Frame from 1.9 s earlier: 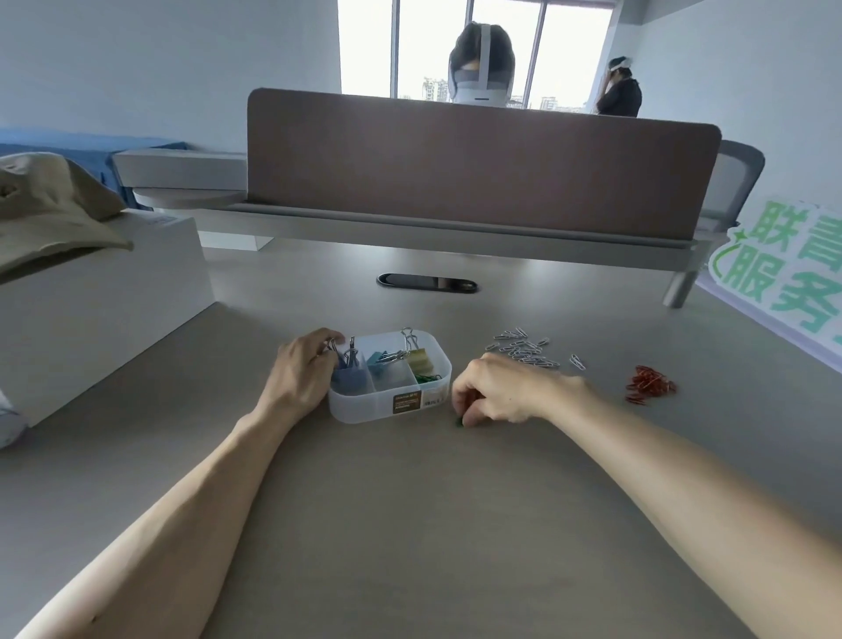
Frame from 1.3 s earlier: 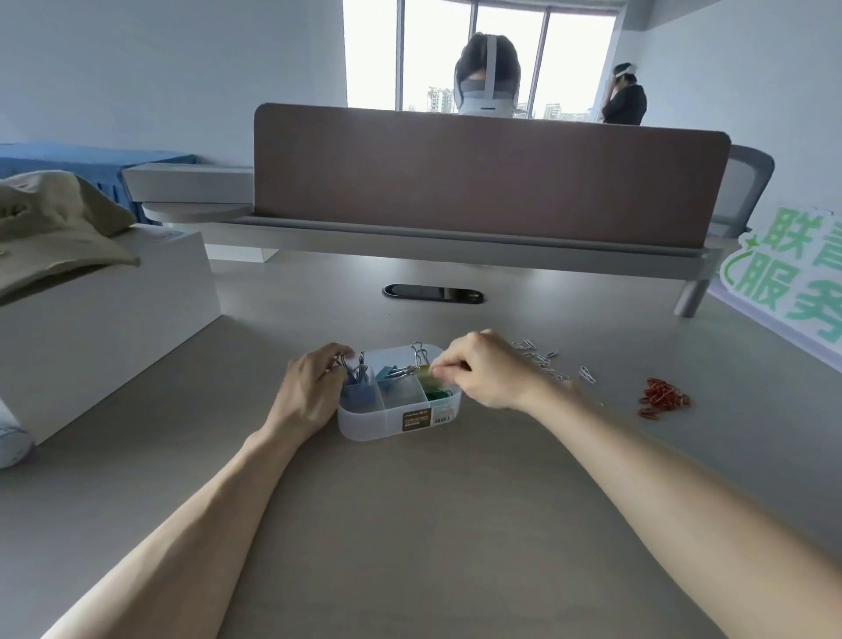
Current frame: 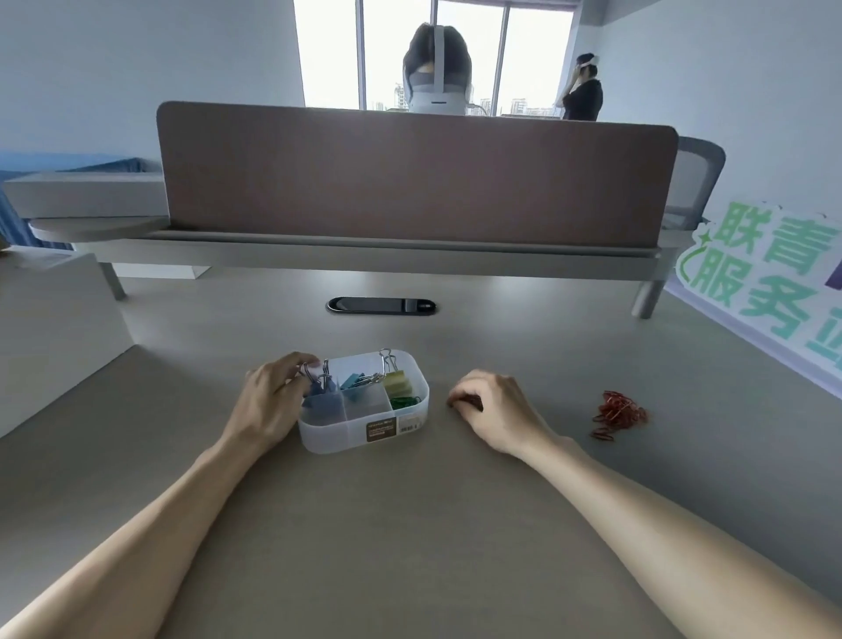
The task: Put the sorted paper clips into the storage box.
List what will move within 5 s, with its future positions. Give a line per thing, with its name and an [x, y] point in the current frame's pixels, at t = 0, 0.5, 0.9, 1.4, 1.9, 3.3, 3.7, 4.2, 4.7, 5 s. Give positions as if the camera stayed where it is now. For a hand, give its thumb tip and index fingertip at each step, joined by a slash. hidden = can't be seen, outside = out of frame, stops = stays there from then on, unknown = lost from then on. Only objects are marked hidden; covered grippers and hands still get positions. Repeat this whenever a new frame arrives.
bunch of white paper clips: [485, 386] [481, 428] [477, 438] [474, 439] [474, 439] [474, 439] [462, 428] [490, 436] [495, 443] [505, 398]
right hand: [460, 403]/[449, 405] [476, 451]/[470, 414] [487, 440]/[487, 433] [415, 377]/[414, 369] [377, 407]/[362, 404] [476, 413]/[472, 418] [439, 445]/[441, 429] [491, 472]/[466, 425] [490, 452]/[491, 445] [496, 406]/[501, 402]

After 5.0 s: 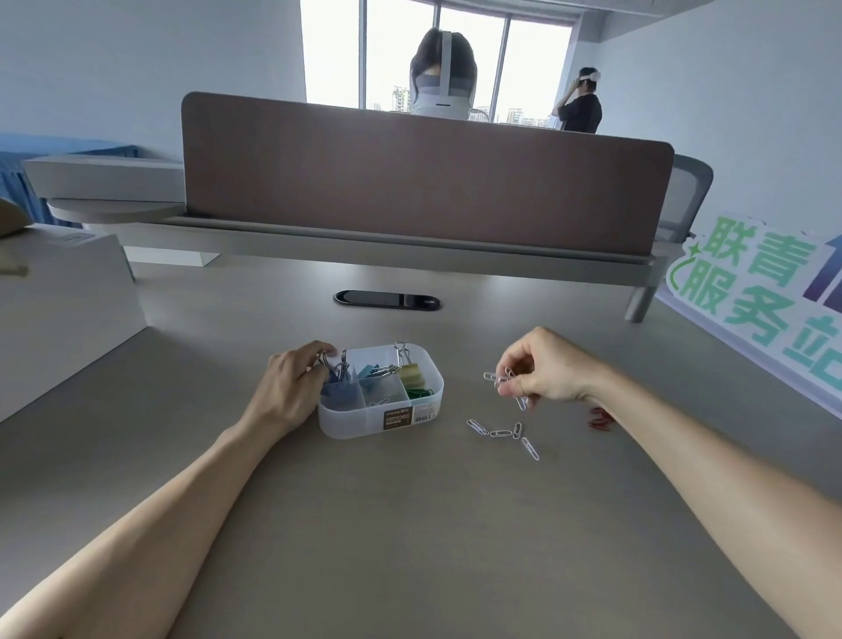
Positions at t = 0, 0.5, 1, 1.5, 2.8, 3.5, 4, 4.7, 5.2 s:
bunch of white paper clips: [508, 386] [378, 373] [380, 385] [382, 398] stops
right hand: [500, 393]/[506, 389] [378, 379]/[382, 376] [386, 396]/[378, 391] [474, 398]/[476, 386] [482, 434]/[474, 429] [486, 435]/[490, 435] [441, 369]/[443, 373] [419, 382]/[420, 377] [494, 438]/[499, 439]

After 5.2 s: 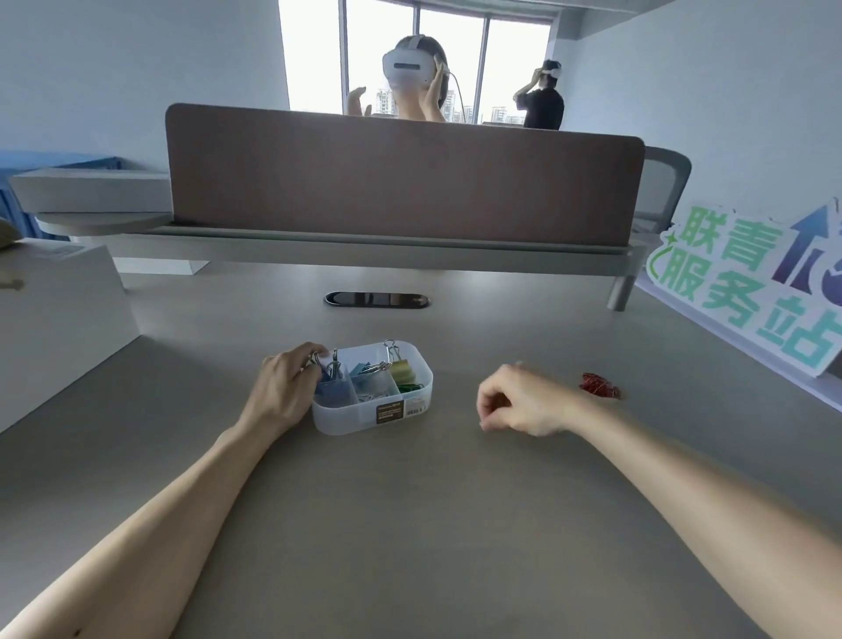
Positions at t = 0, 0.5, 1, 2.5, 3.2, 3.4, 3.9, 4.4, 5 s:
bunch of red paper clips: [599, 386] [599, 386] [594, 384] [446, 365] [439, 380] [438, 383] [434, 393] stops
left hand: [311, 366]/[329, 356] [323, 362]/[341, 355] [401, 345]/[415, 343] [411, 348]/[423, 348] [407, 354]/[413, 364] [406, 356]/[420, 368] [406, 351]/[413, 356] [411, 350]/[425, 349] [410, 351]/[423, 353]
right hand: [482, 425]/[487, 425] [406, 357]/[408, 366] [571, 394]/[580, 376] [445, 377]/[443, 367] [437, 389]/[431, 383] [438, 384]/[430, 382] [586, 404]/[584, 374] [582, 424]/[578, 404] [575, 369]/[579, 376]

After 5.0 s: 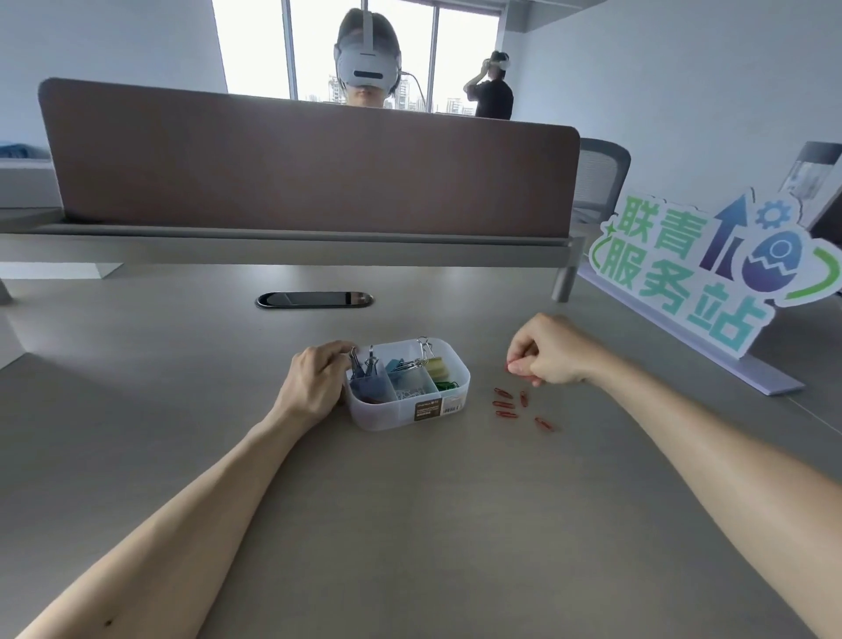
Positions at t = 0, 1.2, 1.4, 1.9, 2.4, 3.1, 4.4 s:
small bunch of red paper clips: [510, 406] [510, 406] [510, 406] [510, 406] [505, 402] [507, 407] [359, 398]
right hand: [514, 366]/[516, 374] [529, 429]/[533, 411] [531, 429]/[535, 425] [524, 408]/[527, 404] [496, 409]/[495, 394] [505, 415]/[506, 412] [369, 393]/[367, 396]

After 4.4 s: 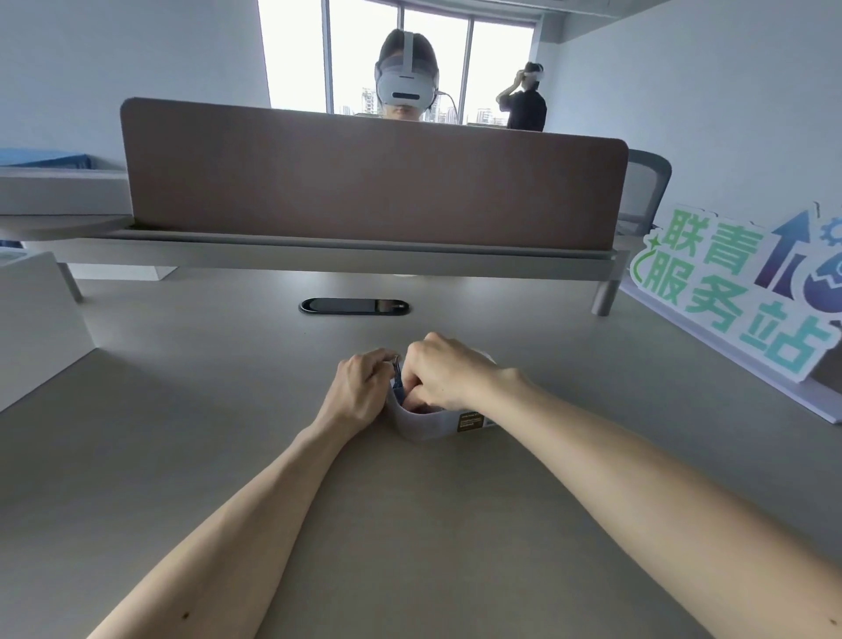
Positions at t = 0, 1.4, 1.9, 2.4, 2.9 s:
clear plastic storage box: [441, 416] [441, 416] [448, 377] [442, 358] [440, 344]
left hand: [382, 369]/[394, 372] [388, 363]/[390, 374] [375, 356]/[360, 381] [375, 336]/[363, 359] [377, 327]/[364, 343]
right hand: [414, 401]/[412, 403] [434, 366]/[431, 377] [503, 355]/[519, 380] [496, 346]/[508, 364] [490, 334]/[500, 341]

